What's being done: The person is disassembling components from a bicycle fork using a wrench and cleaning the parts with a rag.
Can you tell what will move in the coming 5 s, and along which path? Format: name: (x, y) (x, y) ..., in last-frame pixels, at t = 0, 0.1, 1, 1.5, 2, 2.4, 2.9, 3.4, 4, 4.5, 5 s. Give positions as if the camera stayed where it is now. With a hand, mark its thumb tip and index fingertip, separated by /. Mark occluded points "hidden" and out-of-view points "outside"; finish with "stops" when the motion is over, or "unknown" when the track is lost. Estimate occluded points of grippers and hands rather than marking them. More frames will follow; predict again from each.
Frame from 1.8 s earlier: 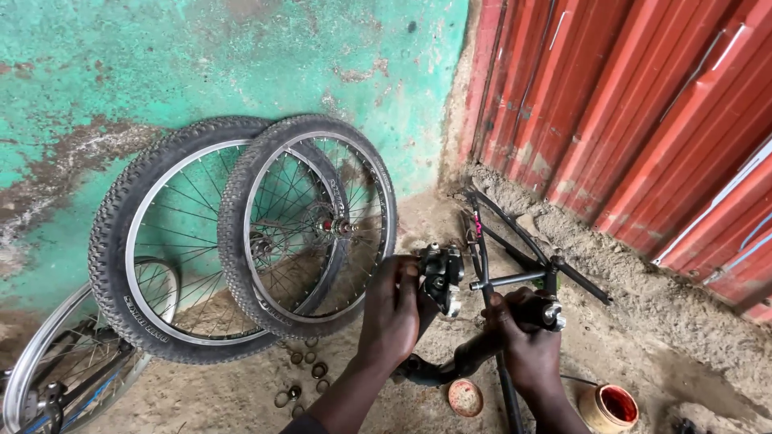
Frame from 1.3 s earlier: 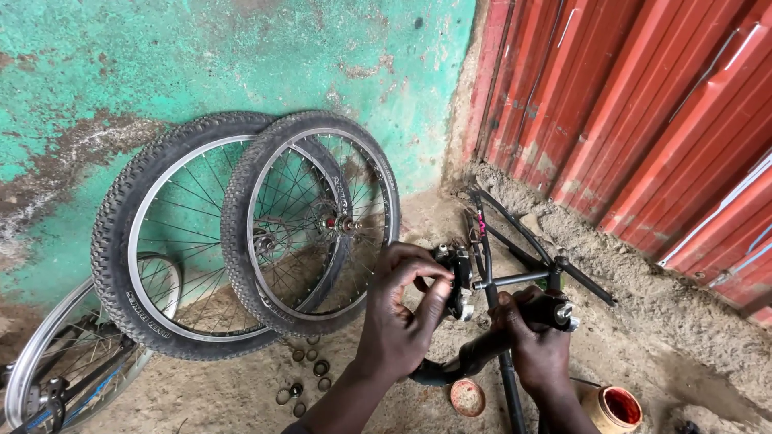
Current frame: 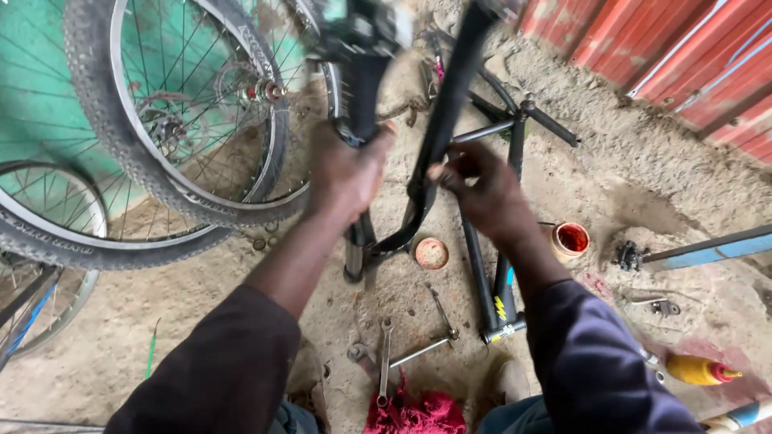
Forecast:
black suspension fork with brake caliper: (386, 169) (376, 152) (368, 271) (431, 253) (431, 253) (431, 253) (431, 253) (431, 253) (380, 265) (307, 148) (331, 152)
silver combination wrench: hidden hidden hidden outside outside outside (579, 402) (568, 345) (477, 243) (502, 65) (478, 109)
left hand: (388, 128)/(378, 146) (366, 104)/(358, 126) (341, 242)/(347, 276) (452, 233)/(450, 227) (630, 415)/(623, 413) outside outside (473, 277)/(472, 270) (364, 237)/(360, 250) (281, 70)/(289, 112) (325, 107)/(318, 131)
right hand: (425, 171)/(444, 152) (415, 191)/(438, 185) (407, 294)/(416, 308) (532, 234)/(526, 239) outside outside outside (573, 349)/(575, 337) (505, 218)/(496, 223) (512, 90)/(496, 91) (477, 136)/(461, 134)

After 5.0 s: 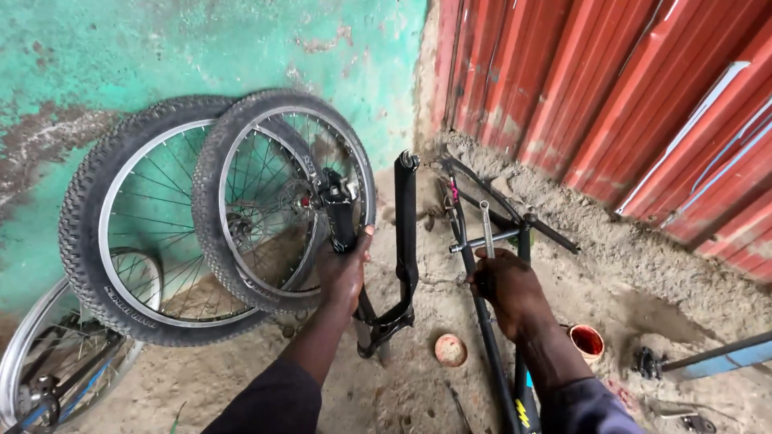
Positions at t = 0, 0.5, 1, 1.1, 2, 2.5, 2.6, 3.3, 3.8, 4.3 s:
black suspension fork with brake caliper: (376, 265) (369, 248) (367, 277) (366, 280) (376, 281) (368, 277) (369, 279) (357, 272) (374, 268) (371, 266)
silver combination wrench: (489, 239) (443, 232) (443, 239) (443, 233) (488, 229) (471, 234) (473, 235) (477, 242) (491, 231) (480, 252)
left hand: (370, 228)/(363, 245) (384, 246)/(373, 244) (430, 277)/(425, 280) (427, 273)/(429, 270) (453, 269)/(437, 273) (439, 263)/(436, 242) (432, 265)/(437, 238) (417, 241)/(415, 193) (414, 250)/(432, 206) (417, 241)/(435, 206)
right hand: (489, 258)/(476, 254) (443, 245)/(429, 248) (445, 251)/(429, 258) (443, 247)/(431, 250) (546, 212)/(516, 230) (506, 236)/(473, 247) (507, 232)/(479, 245) (520, 247)/(479, 258) (539, 220)/(505, 236) (498, 249)/(461, 258)

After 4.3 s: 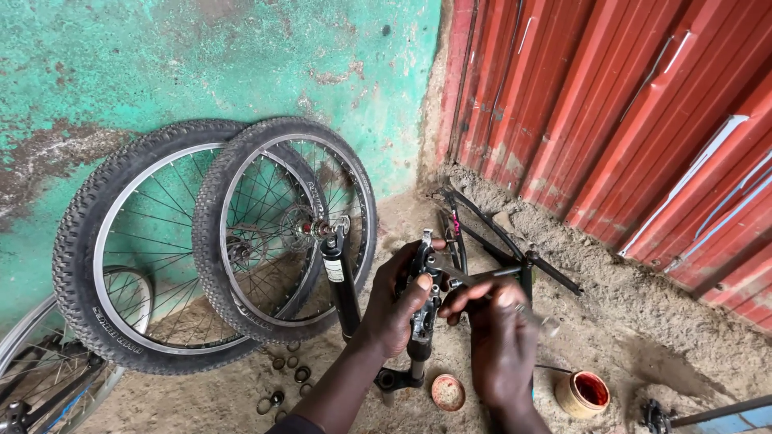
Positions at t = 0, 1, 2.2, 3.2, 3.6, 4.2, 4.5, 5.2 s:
black suspension fork with brake caliper: (386, 307) (393, 313) (388, 310) (390, 308) (403, 315) (393, 309) (408, 314) (402, 315)
silver combination wrench: (492, 297) (513, 287) (483, 309) (523, 310) (521, 282) (532, 313) (525, 280) (528, 291)
left hand: (428, 281)/(445, 246) (445, 291)/(470, 266) (429, 282)/(445, 249) (428, 280)/(443, 248) (458, 296)/(482, 280) (434, 286)/(449, 253) (461, 300)/(483, 269) (451, 295)/(476, 264)
right hand: (508, 294)/(471, 300) (538, 278)/(490, 294) (482, 316)/(452, 311) (528, 303)/(483, 283) (537, 268)/(491, 278) (526, 298)/(482, 287) (532, 262)/(487, 275) (527, 276)/(483, 275)

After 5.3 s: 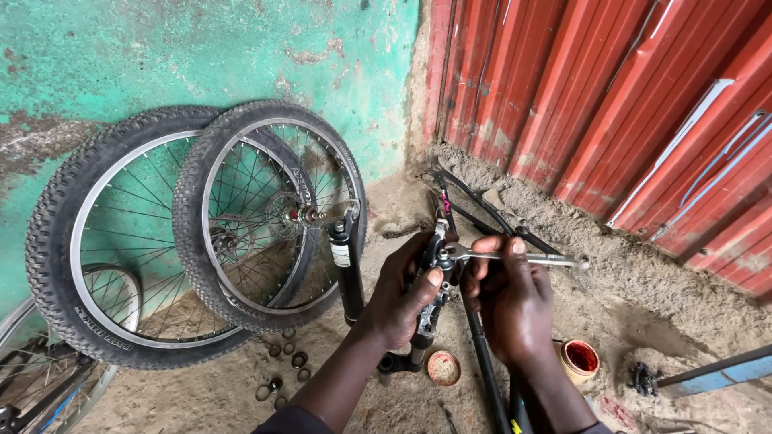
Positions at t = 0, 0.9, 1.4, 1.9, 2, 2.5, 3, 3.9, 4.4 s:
silver combination wrench: (514, 258) (465, 307) (516, 295) (517, 258) (516, 258) (472, 311) (510, 263) (504, 260) (474, 295)
left hand: (439, 278)/(460, 242) (431, 264)/(447, 228) (448, 262)/(454, 239) (441, 287)/(463, 252) (443, 286)/(464, 252) (435, 269)/(448, 236) (440, 277)/(460, 248) (429, 273)/(452, 248) (423, 264)/(437, 230)
right hand: (519, 239)/(476, 248) (440, 296)/(436, 257) (498, 277)/(490, 270) (538, 245)/(508, 255) (535, 243)/(505, 256) (457, 303)/(433, 301) (527, 249)/(484, 263) (531, 252)/(488, 259) (481, 303)/(440, 284)

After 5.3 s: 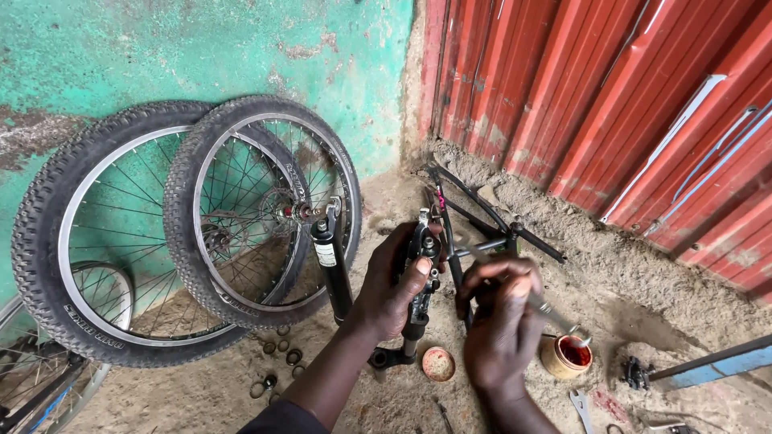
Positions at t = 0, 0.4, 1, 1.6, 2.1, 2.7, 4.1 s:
silver combination wrench: (525, 293) (514, 264) (513, 262) (510, 260) (528, 286) (492, 301) (534, 297)
left hand: (428, 265)/(443, 228) (444, 271)/(460, 241) (433, 271)/(452, 244) (442, 274)/(463, 246) (426, 264)/(444, 233) (439, 267)/(452, 235) (446, 266)/(456, 257)
right hand: (524, 282)/(483, 274) (507, 253)/(482, 258) (515, 249)/(486, 259) (510, 245)/(486, 262) (524, 274)/(487, 265) (486, 289)/(447, 282) (534, 281)/(487, 271)

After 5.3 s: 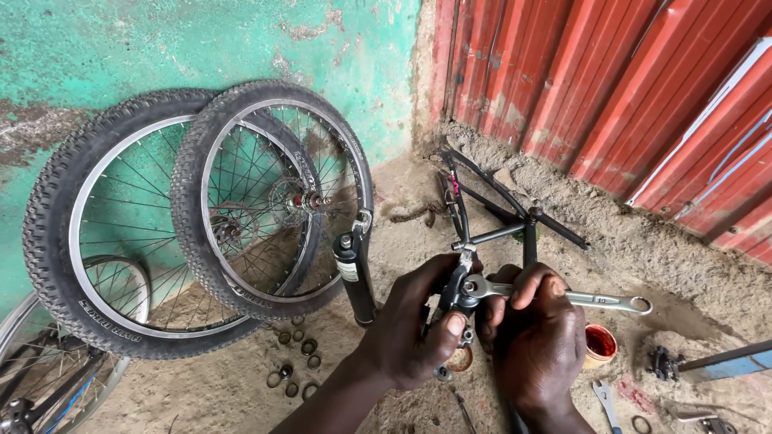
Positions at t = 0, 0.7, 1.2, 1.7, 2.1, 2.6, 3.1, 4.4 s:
black suspension fork with brake caliper: (408, 295) (467, 295) (487, 303) (498, 297) (451, 304) (433, 320) (421, 325) (416, 322)
silver combination wrench: (557, 297) (606, 253) (622, 260) (663, 271) (593, 275) (582, 308) (596, 315) (602, 286)
left hand: (465, 320)/(488, 285) (457, 271)/(432, 251) (450, 298)/(436, 299) (447, 298)/(426, 311) (418, 285)/(416, 285) (403, 304)/(385, 320) (388, 310)/(376, 292) (386, 293)/(376, 307)
right hand: (551, 282)/(523, 305) (602, 237)/(593, 244) (622, 242)/(599, 271) (662, 253)/(634, 290) (592, 261)/(560, 285) (548, 293)/(560, 285) (580, 304)/(540, 332) (589, 298)/(521, 318)

